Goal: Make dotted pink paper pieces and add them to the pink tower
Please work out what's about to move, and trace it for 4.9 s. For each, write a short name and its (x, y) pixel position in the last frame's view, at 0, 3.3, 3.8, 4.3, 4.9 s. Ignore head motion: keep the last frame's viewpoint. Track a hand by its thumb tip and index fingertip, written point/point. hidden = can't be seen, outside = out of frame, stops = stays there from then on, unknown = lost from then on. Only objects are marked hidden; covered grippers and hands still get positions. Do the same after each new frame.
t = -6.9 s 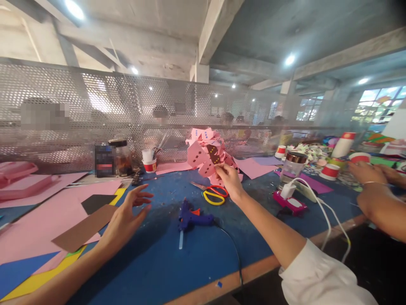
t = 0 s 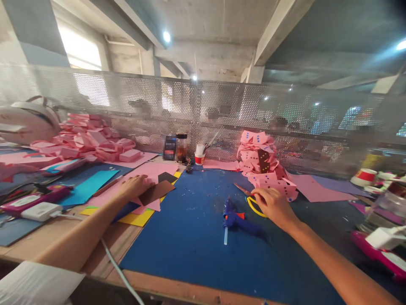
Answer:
blue glue gun: (237, 220) (308, 225) (317, 231) stops
triangular pink paper sheet: (150, 202) (183, 204) (198, 201) (204, 190) (210, 209)
left hand: (151, 183)/(150, 177) (183, 179)/(181, 178) (192, 184)/(189, 177) (202, 174)/(198, 170) (221, 188)/(222, 183)
right hand: (257, 195)/(253, 195) (310, 229)/(322, 235) (257, 217)/(259, 210) (232, 202)/(230, 202) (235, 190)/(230, 188)

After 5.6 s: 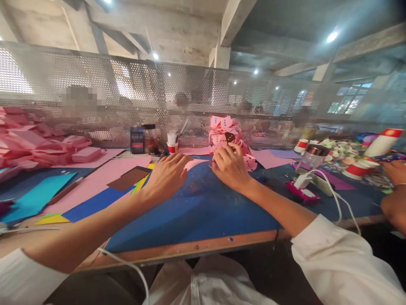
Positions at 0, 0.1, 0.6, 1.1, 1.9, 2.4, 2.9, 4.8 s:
triangular pink paper sheet: (195, 164) (196, 171) (200, 173) (195, 203) (194, 205) (195, 204) (195, 205) (198, 196)
left hand: (189, 169)/(195, 160) (193, 177)/(195, 166) (181, 184)/(187, 182) (178, 218)/(181, 214) (179, 218)/(178, 219) stops
right hand: (216, 160)/(213, 161) (218, 167)/(216, 169) (221, 171)/(219, 172) (220, 213)/(221, 212) (220, 214)/(221, 213) (220, 214)/(221, 213) (220, 214)/(220, 213) (222, 202)/(221, 206)

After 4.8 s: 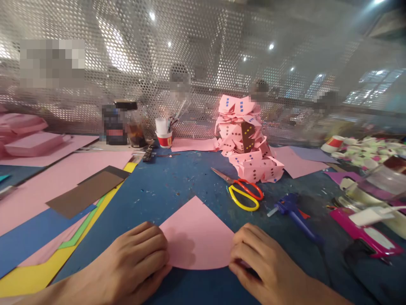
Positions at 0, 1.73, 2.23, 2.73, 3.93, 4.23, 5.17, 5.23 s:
triangular pink paper sheet: (197, 237) (190, 184) (178, 204) (177, 208) (177, 217) (178, 215) (177, 212) (177, 212)
right hand: (238, 256)/(237, 268) (230, 188)/(226, 189) (206, 224)/(207, 221) (207, 224)/(209, 226) (204, 231)/(213, 230) (204, 232)/(212, 230) (187, 232)/(193, 231) (188, 232)/(193, 231)

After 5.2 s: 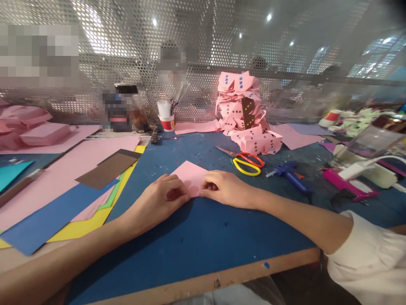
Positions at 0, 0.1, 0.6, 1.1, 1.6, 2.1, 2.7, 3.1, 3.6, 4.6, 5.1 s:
left hand: (189, 195)/(183, 200) (190, 194)/(183, 201) (190, 194)/(182, 201) (189, 194)/(183, 199) (188, 195)/(188, 198) (188, 196)/(189, 200) (188, 195)/(189, 200) (188, 195)/(189, 198) (189, 196)/(189, 198) (189, 195)/(188, 198) (189, 195)/(191, 196)
right hand: (200, 193)/(205, 192) (201, 193)/(205, 192) (202, 193)/(206, 193) (203, 193)/(206, 194) (208, 194)/(209, 193) (210, 193)/(211, 194) (217, 193)/(216, 193) (220, 193)/(219, 193) (225, 192)/(226, 192) (227, 190)/(227, 190) (227, 189)/(227, 189)

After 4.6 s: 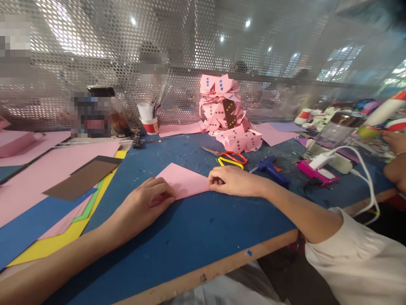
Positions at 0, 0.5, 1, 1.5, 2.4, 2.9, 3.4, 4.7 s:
left hand: (174, 197)/(174, 200) (173, 196)/(177, 197) (173, 197)/(177, 199) (173, 198)/(177, 199) (173, 197)/(177, 198) (173, 197)/(176, 199) (171, 198)/(172, 202) (145, 201)/(147, 206)
right hand: (212, 188)/(213, 188) (212, 187)/(213, 187) (218, 186)/(216, 186) (221, 183)/(219, 184) (225, 184)/(221, 185) (228, 178)/(221, 181) (202, 190)/(204, 190) (202, 189)/(205, 190)

